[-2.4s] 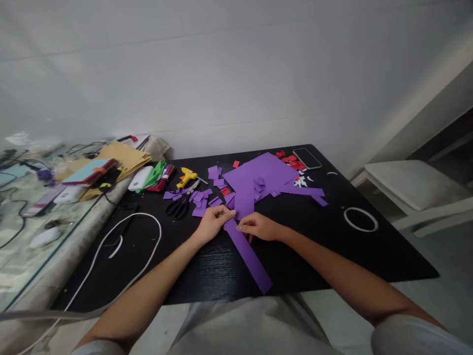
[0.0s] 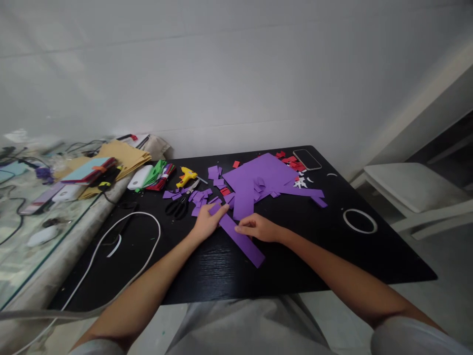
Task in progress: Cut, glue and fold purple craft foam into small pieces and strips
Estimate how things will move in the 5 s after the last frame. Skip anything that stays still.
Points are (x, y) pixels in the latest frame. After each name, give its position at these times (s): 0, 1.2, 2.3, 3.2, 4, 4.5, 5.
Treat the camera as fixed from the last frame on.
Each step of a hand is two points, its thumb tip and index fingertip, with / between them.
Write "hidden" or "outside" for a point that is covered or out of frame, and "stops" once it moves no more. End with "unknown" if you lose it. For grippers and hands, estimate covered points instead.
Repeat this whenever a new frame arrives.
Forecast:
long purple foam strip: (237, 235) (254, 256) (228, 221) (238, 242) (214, 241) stops
left hand: (228, 204)/(219, 218) (239, 219)/(231, 229) (216, 194)/(214, 202) (232, 208)/(230, 217) (238, 216)/(235, 221) (238, 219)/(234, 225) (235, 215)/(235, 229)
right hand: (234, 230)/(245, 237) (230, 234)/(231, 240) (231, 226)/(227, 241) (236, 215)/(237, 219) (231, 225)/(240, 223) (236, 219)/(237, 220) (237, 214)/(241, 221)

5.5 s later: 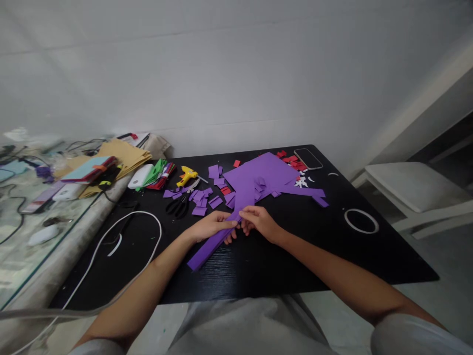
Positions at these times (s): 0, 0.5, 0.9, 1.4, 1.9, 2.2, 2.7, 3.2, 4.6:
left hand: (239, 222)/(238, 228) (238, 220)/(237, 227) (239, 218)/(235, 224) (239, 221)/(234, 225) (240, 222)/(233, 224) stops

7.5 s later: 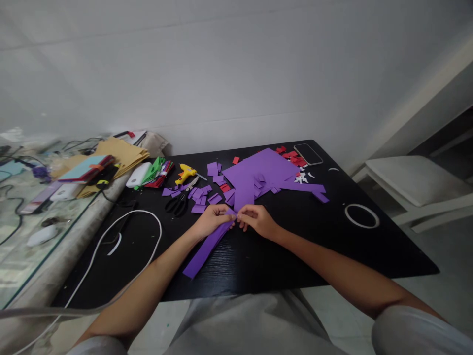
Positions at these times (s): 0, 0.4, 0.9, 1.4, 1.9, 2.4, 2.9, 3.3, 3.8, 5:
long purple foam strip: (208, 246) (211, 250) (214, 248) (210, 248) (212, 245) (211, 245) (212, 245) (212, 244) (215, 238) (223, 221)
right hand: (236, 217)/(238, 219) (237, 218)/(238, 219) (238, 216)/(239, 217) (237, 215)/(240, 220) (238, 211)/(242, 217) (237, 213)/(242, 220) (236, 213)/(242, 222) (235, 215)/(240, 222) (237, 212)/(242, 216) (242, 207)/(251, 212)

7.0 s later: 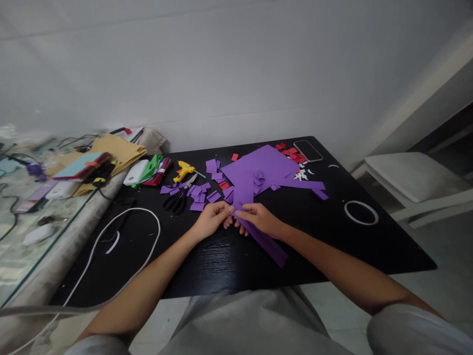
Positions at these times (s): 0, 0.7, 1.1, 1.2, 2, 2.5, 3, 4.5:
left hand: (236, 208)/(231, 218) (233, 206)/(231, 213) (235, 210)/(233, 216) (234, 211)/(233, 217) (235, 216)/(238, 210) (235, 215)/(237, 212) (236, 216)/(238, 212) (234, 211)/(233, 216)

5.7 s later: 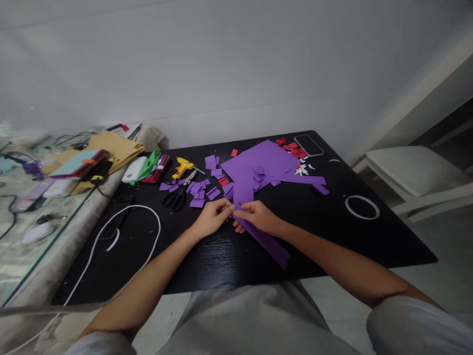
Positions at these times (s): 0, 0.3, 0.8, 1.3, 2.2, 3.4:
long purple foam strip: (260, 236) (256, 230) (243, 217) (232, 209) (233, 212) (238, 240)
left hand: (236, 207)/(231, 213) (233, 203)/(227, 210) (222, 196)/(216, 203) (210, 188)/(206, 196) (224, 214)/(225, 213) (226, 257)/(236, 246)
right hand: (233, 212)/(235, 219) (233, 213)/(236, 221) (232, 213)/(235, 222) (233, 213)/(236, 221) (241, 207)/(235, 221) (250, 248)/(242, 249)

